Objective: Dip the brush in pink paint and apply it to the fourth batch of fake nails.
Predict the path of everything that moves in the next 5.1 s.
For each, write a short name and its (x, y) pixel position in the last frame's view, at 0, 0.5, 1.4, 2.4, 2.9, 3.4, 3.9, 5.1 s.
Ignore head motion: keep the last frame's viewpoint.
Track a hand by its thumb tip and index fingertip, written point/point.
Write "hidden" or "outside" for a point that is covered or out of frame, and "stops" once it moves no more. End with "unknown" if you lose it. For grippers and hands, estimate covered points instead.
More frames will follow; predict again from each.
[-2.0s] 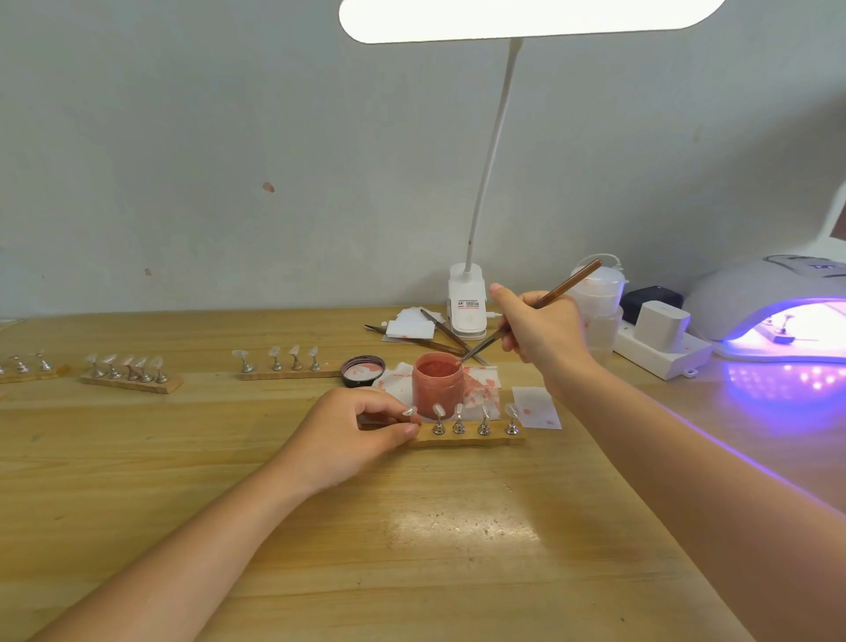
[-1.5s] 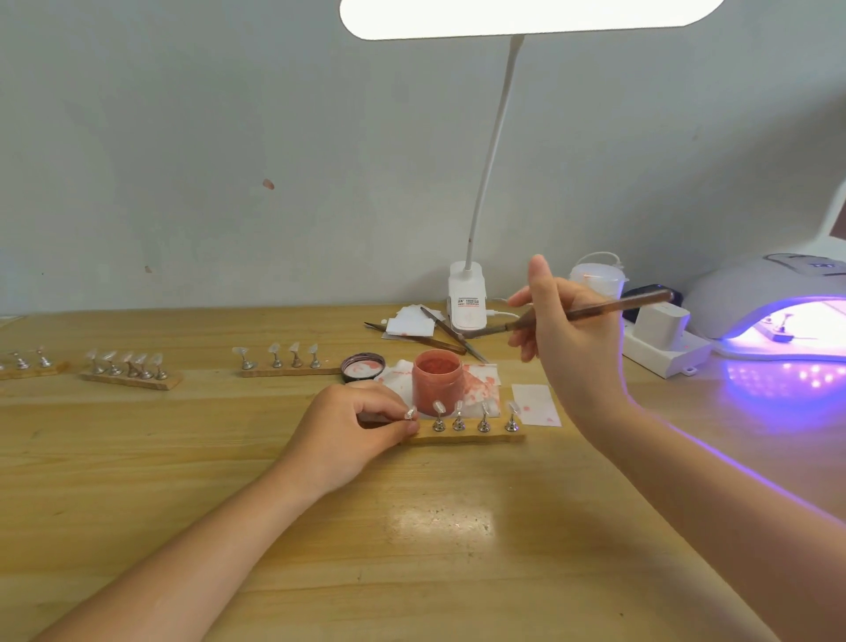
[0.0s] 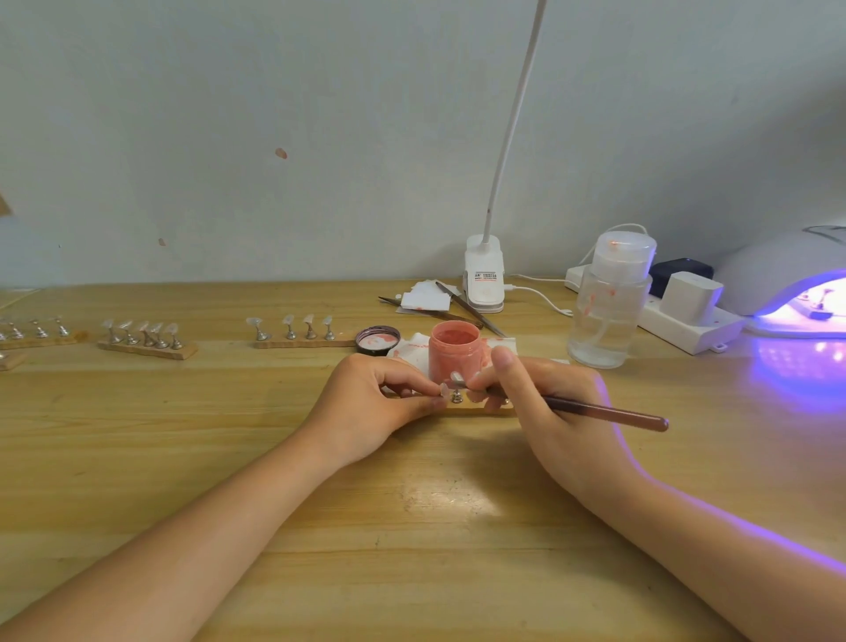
brown-handled nail brush: (560, 405) (584, 404) (568, 403) (579, 408) (578, 405) (568, 406) (562, 405) (579, 405)
right hand: (495, 348)/(468, 396) (521, 342)/(484, 394) (508, 342)/(473, 395) (503, 349)/(479, 396) (506, 343)/(476, 396) (501, 341)/(474, 402) (500, 345)/(470, 397) (513, 346)/(480, 397)

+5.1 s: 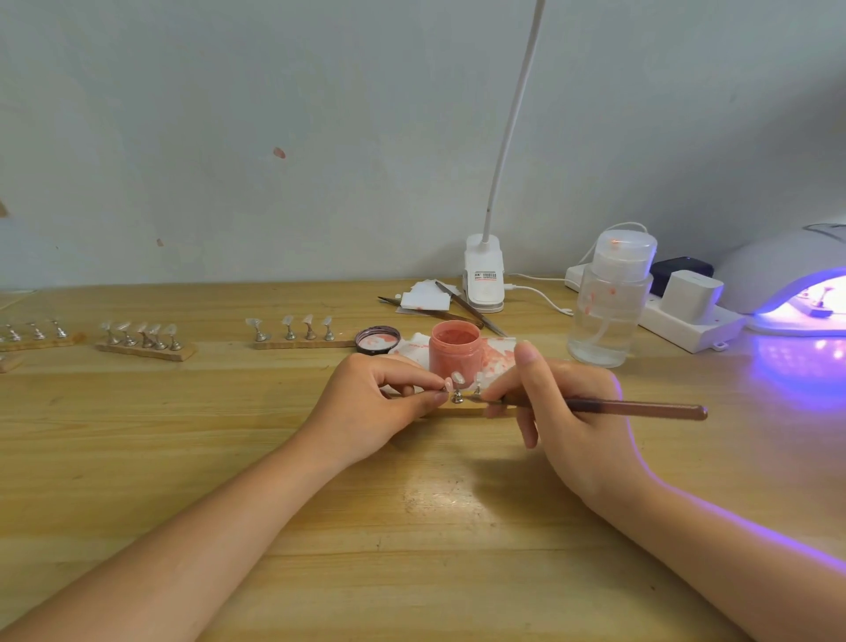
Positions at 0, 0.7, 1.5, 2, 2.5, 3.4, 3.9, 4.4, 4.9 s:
brown-handled nail brush: (582, 405) (576, 405) (563, 411) (562, 409) (561, 408) (560, 409) (579, 411) (566, 403) (579, 406)
right hand: (514, 346)/(482, 397) (500, 350)/(477, 381) (489, 362)/(466, 402) (486, 360)/(464, 398) (491, 358)/(464, 390) (484, 357)/(464, 394) (505, 355)/(477, 398) (496, 348)/(467, 387) (509, 347)/(476, 399)

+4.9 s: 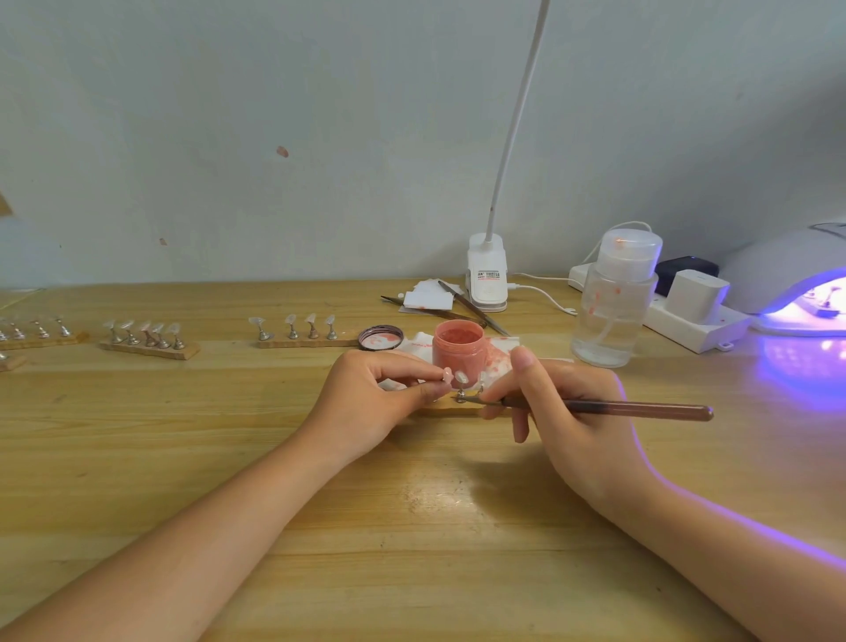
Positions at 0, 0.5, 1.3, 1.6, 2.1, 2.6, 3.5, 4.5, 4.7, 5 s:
brown-handled nail brush: (584, 406) (588, 401) (590, 396) (592, 395) (596, 391) (598, 391) (569, 276) (489, 276) (524, 257) (544, 271)
fake nail on metal stand: (447, 376) (441, 374) (434, 382) (432, 391) (421, 387) (422, 392) hidden hidden hidden hidden
fake nail on metal stand: (461, 388) (461, 388) (461, 388) (461, 388) (453, 389) (456, 387) (452, 363) stops
left hand: (450, 387)/(456, 371) (451, 384)/(451, 374) (449, 396)/(444, 388) (463, 409)/(450, 383) (468, 405)/(456, 389) (466, 399)/(461, 393) (460, 372)/(462, 368) stops
right hand: (513, 346)/(480, 399) (521, 344)/(487, 391) (523, 334)/(487, 381) (526, 337)/(488, 379) (537, 334)/(492, 373) (538, 330)/(492, 371) (499, 253)/(537, 293) (433, 282)/(490, 304) (470, 240)/(510, 278) (496, 244)/(517, 289)

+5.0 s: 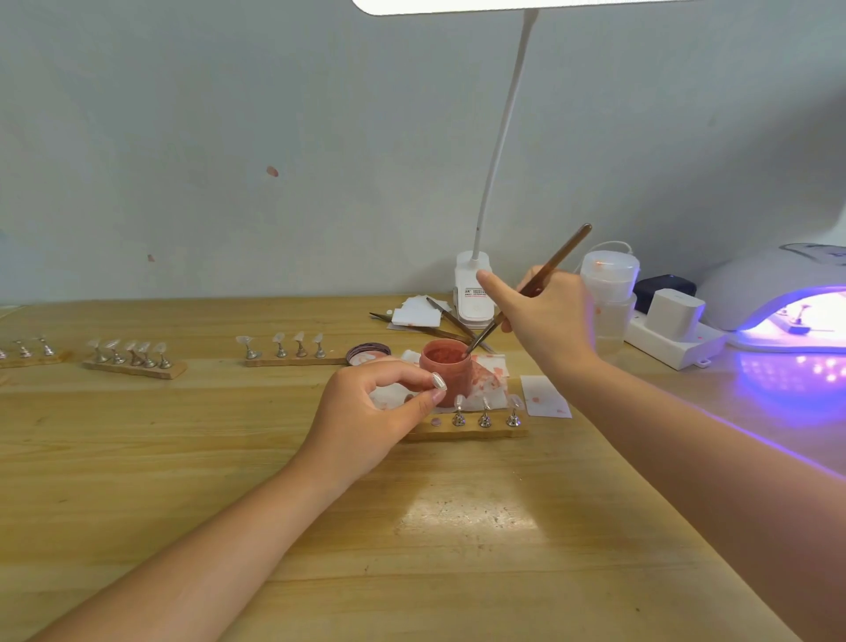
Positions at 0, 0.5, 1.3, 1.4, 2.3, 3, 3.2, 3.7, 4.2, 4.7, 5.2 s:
brown-handled nail brush: (527, 291) (536, 284) (589, 339) (577, 394) (572, 434) (559, 423) (574, 427) (571, 423) (560, 420) (552, 420) (578, 417)
right hand: (481, 265)/(502, 308) (495, 252)/(510, 298) (537, 295)/(496, 317) (502, 330)/(479, 350) (518, 359)/(468, 402) (510, 359)/(465, 393) (521, 362)/(470, 400) (511, 361)/(467, 406) (502, 361)/(461, 408) (504, 360)/(459, 400) (518, 356)/(472, 408)

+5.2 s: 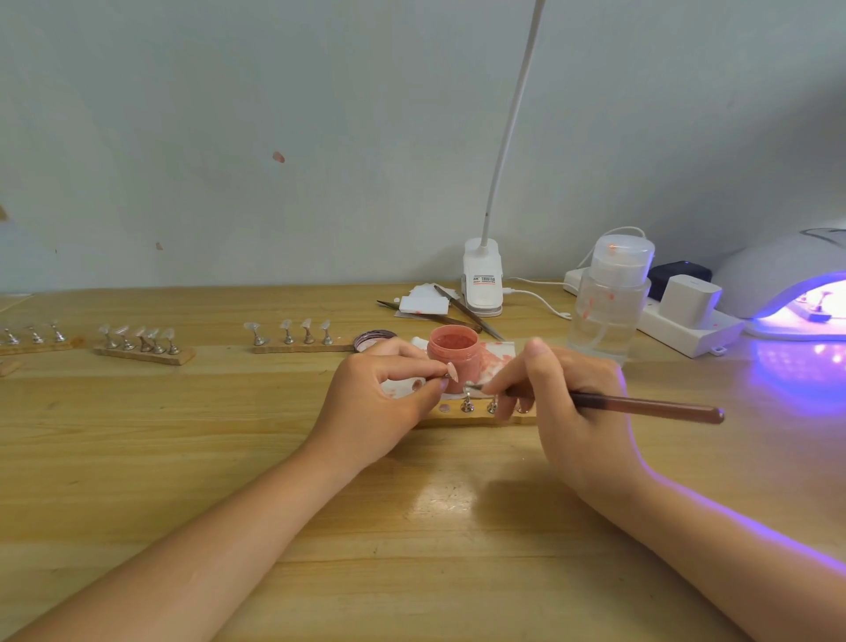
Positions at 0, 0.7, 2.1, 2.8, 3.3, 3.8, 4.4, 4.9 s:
brown-handled nail brush: (591, 401) (575, 397) (592, 411) (582, 426) (561, 433) (557, 424) (556, 422) (576, 426)
right hand: (530, 340)/(482, 393) (513, 332)/(471, 379) (541, 344)/(488, 382) (516, 357)/(471, 411) (497, 372)/(469, 399) (507, 359)/(472, 402) (513, 358)/(473, 402) (525, 355)/(483, 401)

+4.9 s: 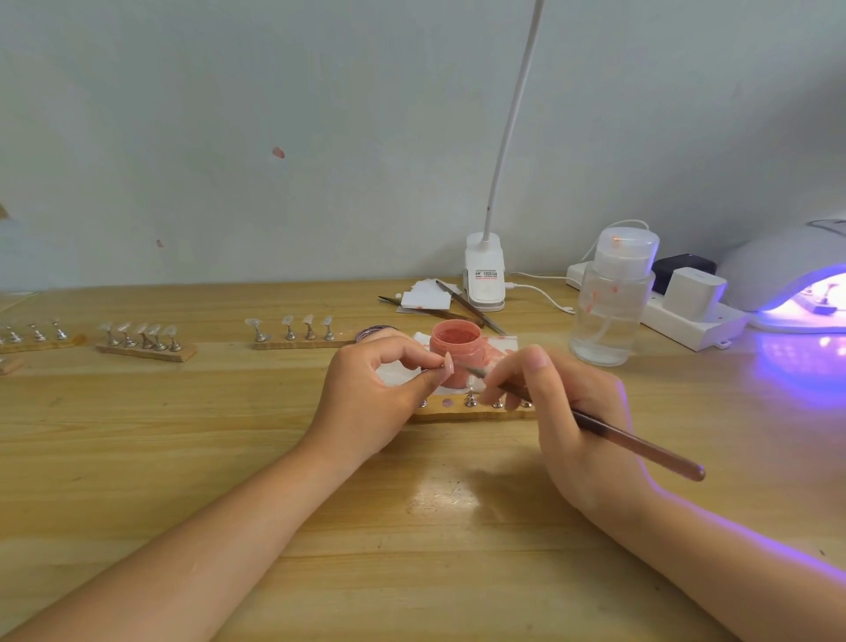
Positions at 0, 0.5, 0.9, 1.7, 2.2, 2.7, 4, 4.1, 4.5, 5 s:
brown-handled nail brush: (582, 420) (586, 423) (565, 416) (582, 414) (591, 415) (569, 408) (582, 415) (575, 409) (565, 414) (559, 411)
left hand: (448, 368)/(447, 367) (448, 371)/(448, 369) (448, 372)/(448, 368) (451, 365)/(450, 364) (451, 364)/(452, 364) (450, 364)/(453, 362) (446, 360)/(455, 339) stops
right hand: (530, 348)/(487, 396) (527, 350)/(490, 406) (516, 350)/(478, 395) (521, 339)/(487, 389) (529, 343)/(488, 394) (516, 339)/(483, 387) (522, 348)/(484, 397) (521, 341)/(482, 388) (517, 349)/(476, 392) (512, 347)/(471, 385)

